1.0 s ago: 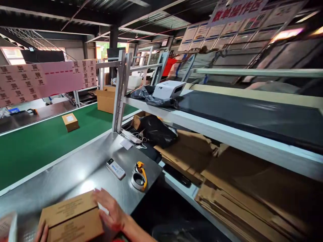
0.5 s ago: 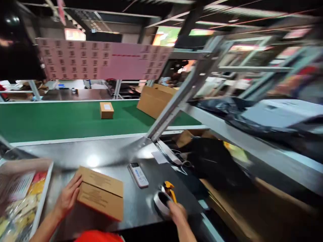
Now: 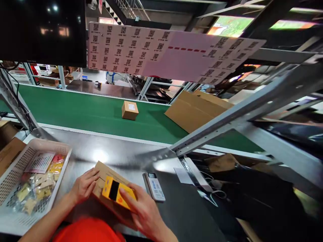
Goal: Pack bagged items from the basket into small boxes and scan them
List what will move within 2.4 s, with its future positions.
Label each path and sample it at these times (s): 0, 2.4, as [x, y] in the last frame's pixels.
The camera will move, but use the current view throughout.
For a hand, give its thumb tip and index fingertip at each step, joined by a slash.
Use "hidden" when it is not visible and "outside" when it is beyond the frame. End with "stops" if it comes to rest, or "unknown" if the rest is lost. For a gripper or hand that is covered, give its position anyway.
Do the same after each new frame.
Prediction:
left hand: [94, 182]/[101, 175] [100, 162]/[95, 173]
right hand: [135, 204]/[123, 189] [131, 208]/[114, 187]

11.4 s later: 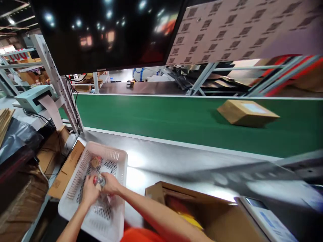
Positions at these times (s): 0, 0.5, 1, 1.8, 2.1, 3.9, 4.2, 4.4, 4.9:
bunch of clear-bagged colorful items: [99, 182] [189, 216] [204, 229] [173, 218] [171, 217] [191, 221] stops
bunch of bagged yellow, gray and pink items: hidden [101, 195] [101, 195] [101, 189] [101, 190] [187, 219] stops
small bagged red item: [96, 162] [96, 162] [96, 162] [96, 162] [96, 162] [96, 162] [94, 159] [96, 161] [179, 200]
white paper slip: hidden [103, 173] [103, 173] [103, 173] [103, 173] hidden hidden [280, 227] outside
left hand: [96, 186]/[98, 177] [171, 217]/[170, 191] [195, 220]/[192, 206] [98, 207]/[96, 177] [101, 208]/[99, 186] [166, 185]/[163, 176] [100, 164]/[97, 156] [99, 163]/[97, 162] [170, 206]/[173, 188]
right hand: [103, 190]/[100, 180] [190, 228]/[169, 201] [207, 222]/[192, 198] [183, 228]/[166, 208] [180, 225]/[165, 207] unknown

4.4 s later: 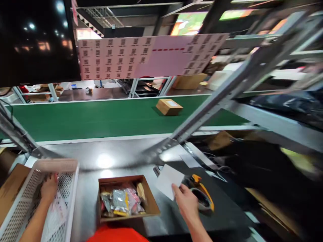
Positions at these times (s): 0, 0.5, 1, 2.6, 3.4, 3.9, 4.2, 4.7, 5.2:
small cardboard box: [125, 200] [125, 200] [124, 202] [130, 201] [118, 202] [117, 199] [118, 202] [119, 207] [119, 207]
yellow tape dispenser: [201, 193] [201, 193] [201, 193] [183, 198] [139, 200] [135, 198] [133, 197] [130, 195] [127, 193]
small bagged red item: [52, 177] [113, 189] [126, 198] hidden hidden hidden hidden hidden hidden
white paper slip: [170, 182] [162, 198] [165, 197] [165, 197] hidden hidden hidden hidden hidden
left hand: [56, 179]/[55, 177] [107, 197]/[111, 180] [118, 225]/[110, 203] [109, 196]/[115, 191] [120, 188]/[126, 196] [122, 192]/[121, 200] unknown
right hand: [173, 186]/[172, 189] [160, 191]/[161, 188] [140, 227]/[135, 200] [194, 211]/[188, 190] [153, 208]/[139, 197] unknown

